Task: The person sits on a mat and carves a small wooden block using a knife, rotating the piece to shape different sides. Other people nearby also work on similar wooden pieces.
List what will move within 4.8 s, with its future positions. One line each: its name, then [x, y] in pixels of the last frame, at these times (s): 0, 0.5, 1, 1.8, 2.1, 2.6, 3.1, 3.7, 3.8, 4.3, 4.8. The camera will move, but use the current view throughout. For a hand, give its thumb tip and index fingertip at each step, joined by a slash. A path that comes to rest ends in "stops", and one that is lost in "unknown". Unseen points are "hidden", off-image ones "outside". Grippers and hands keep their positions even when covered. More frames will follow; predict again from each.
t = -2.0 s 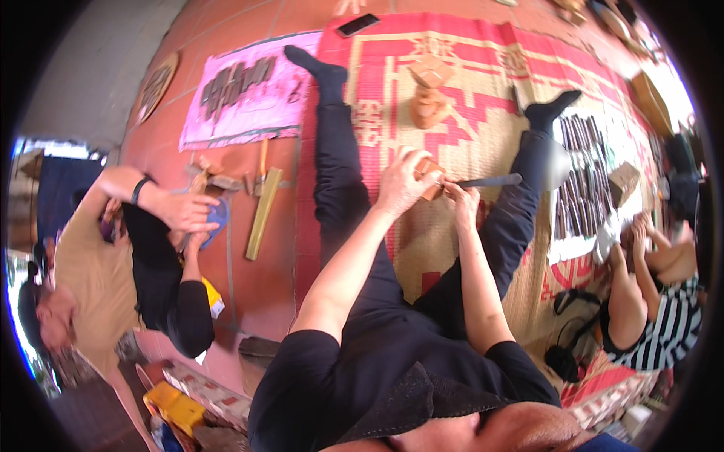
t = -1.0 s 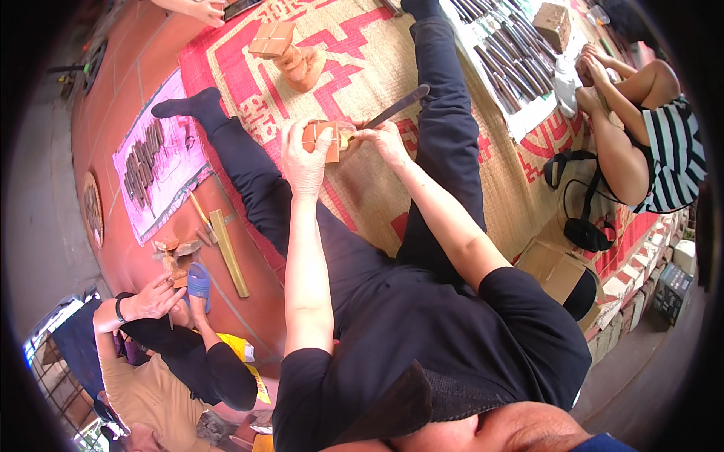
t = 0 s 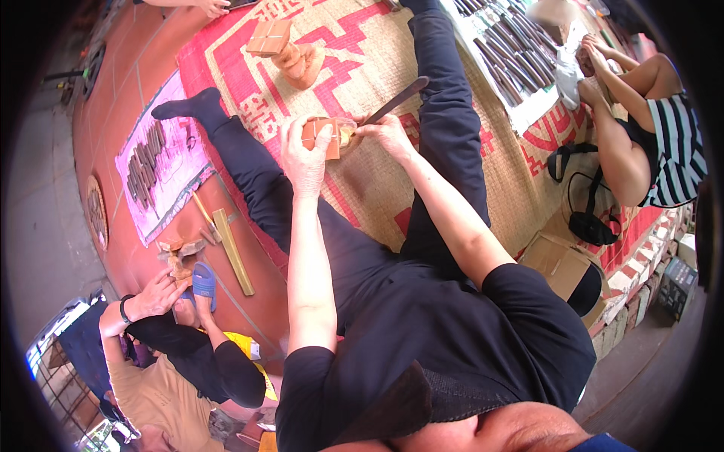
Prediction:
long dark metal carving knife: [393, 103] [391, 101] [399, 101] [384, 99] [382, 97] [390, 91] [379, 92] [384, 88] [378, 91] [394, 91] [402, 88]
right hand: [360, 128]/[358, 123] [360, 128]/[357, 121] [364, 121]/[361, 117] [354, 122]/[352, 117] [351, 125]/[348, 118] [355, 114]/[353, 111] [349, 118]/[348, 114] [352, 112]/[352, 112] [348, 118]/[347, 115] [363, 115]/[358, 110] [368, 110]/[366, 104]

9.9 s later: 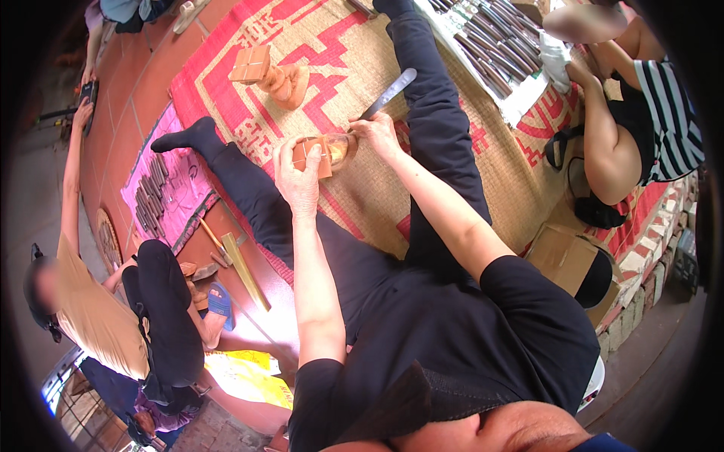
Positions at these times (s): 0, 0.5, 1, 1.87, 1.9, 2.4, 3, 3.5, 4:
carved wooden figurine with square base: [324, 154] [321, 156] [327, 155] [329, 155] [330, 155] [332, 149] [342, 151] stops
left hand: [318, 145]/[301, 140] [311, 145]/[299, 141] [296, 147]/[295, 140] [334, 176]/[307, 134] [334, 177]/[310, 133] [336, 162]/[303, 126] [347, 163]/[321, 126] stops

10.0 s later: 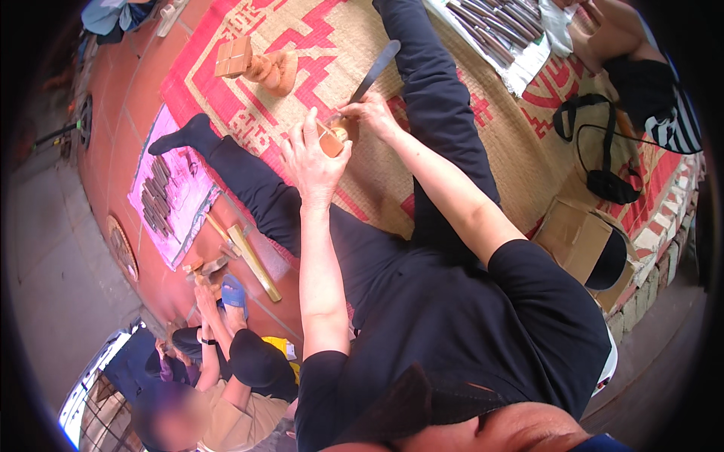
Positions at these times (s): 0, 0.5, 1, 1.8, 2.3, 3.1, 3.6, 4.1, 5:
carved wooden figurine with square base: [336, 134] [337, 135] [336, 134] [314, 135] [298, 145] [308, 139] [308, 137] [312, 130] [313, 128]
long dark metal carving knife: [372, 73] [376, 71] [369, 74] [385, 73] [392, 75] [388, 79] stops
left hand: [345, 144]/[315, 108] [345, 144]/[314, 109] [346, 144]/[314, 109] [306, 144]/[268, 124] [265, 164]/[245, 156] [278, 150]/[258, 147] [271, 141]/[259, 142] [270, 133]/[262, 133] [274, 130]/[266, 129]
right hand: [344, 107]/[342, 106] [343, 106]/[342, 105] [343, 107]/[340, 105] [353, 99]/[349, 99] [358, 100]/[356, 101] [355, 103]/[356, 105] [352, 107]/[352, 108] stops

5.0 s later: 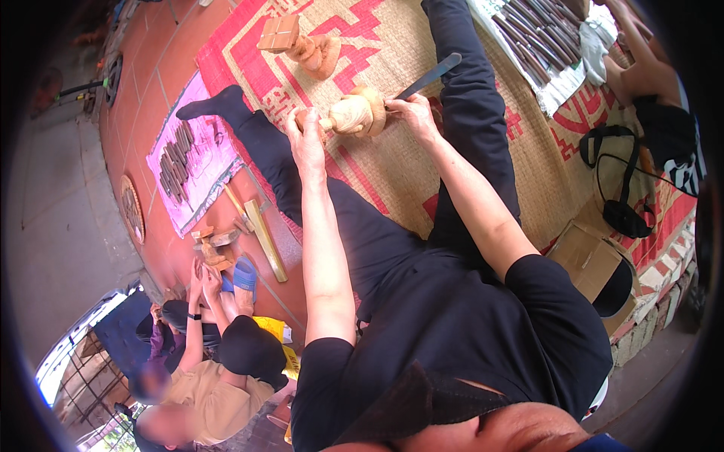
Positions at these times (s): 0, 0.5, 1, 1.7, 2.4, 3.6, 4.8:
long dark metal carving knife: [424, 80] [427, 79] [430, 77] [431, 77] [393, 89] [409, 75] [409, 76]
left hand: [309, 111]/[300, 109] [309, 112]/[300, 110] [307, 112]/[300, 111] [311, 110]/[301, 109] [323, 104]/[303, 104] stops
right hand: [390, 101]/[386, 102] [392, 99]/[392, 100] [393, 98]/[395, 97] [388, 97]/[390, 95] [353, 118]/[350, 107] [371, 103]/[364, 96] [366, 106]/[361, 99]

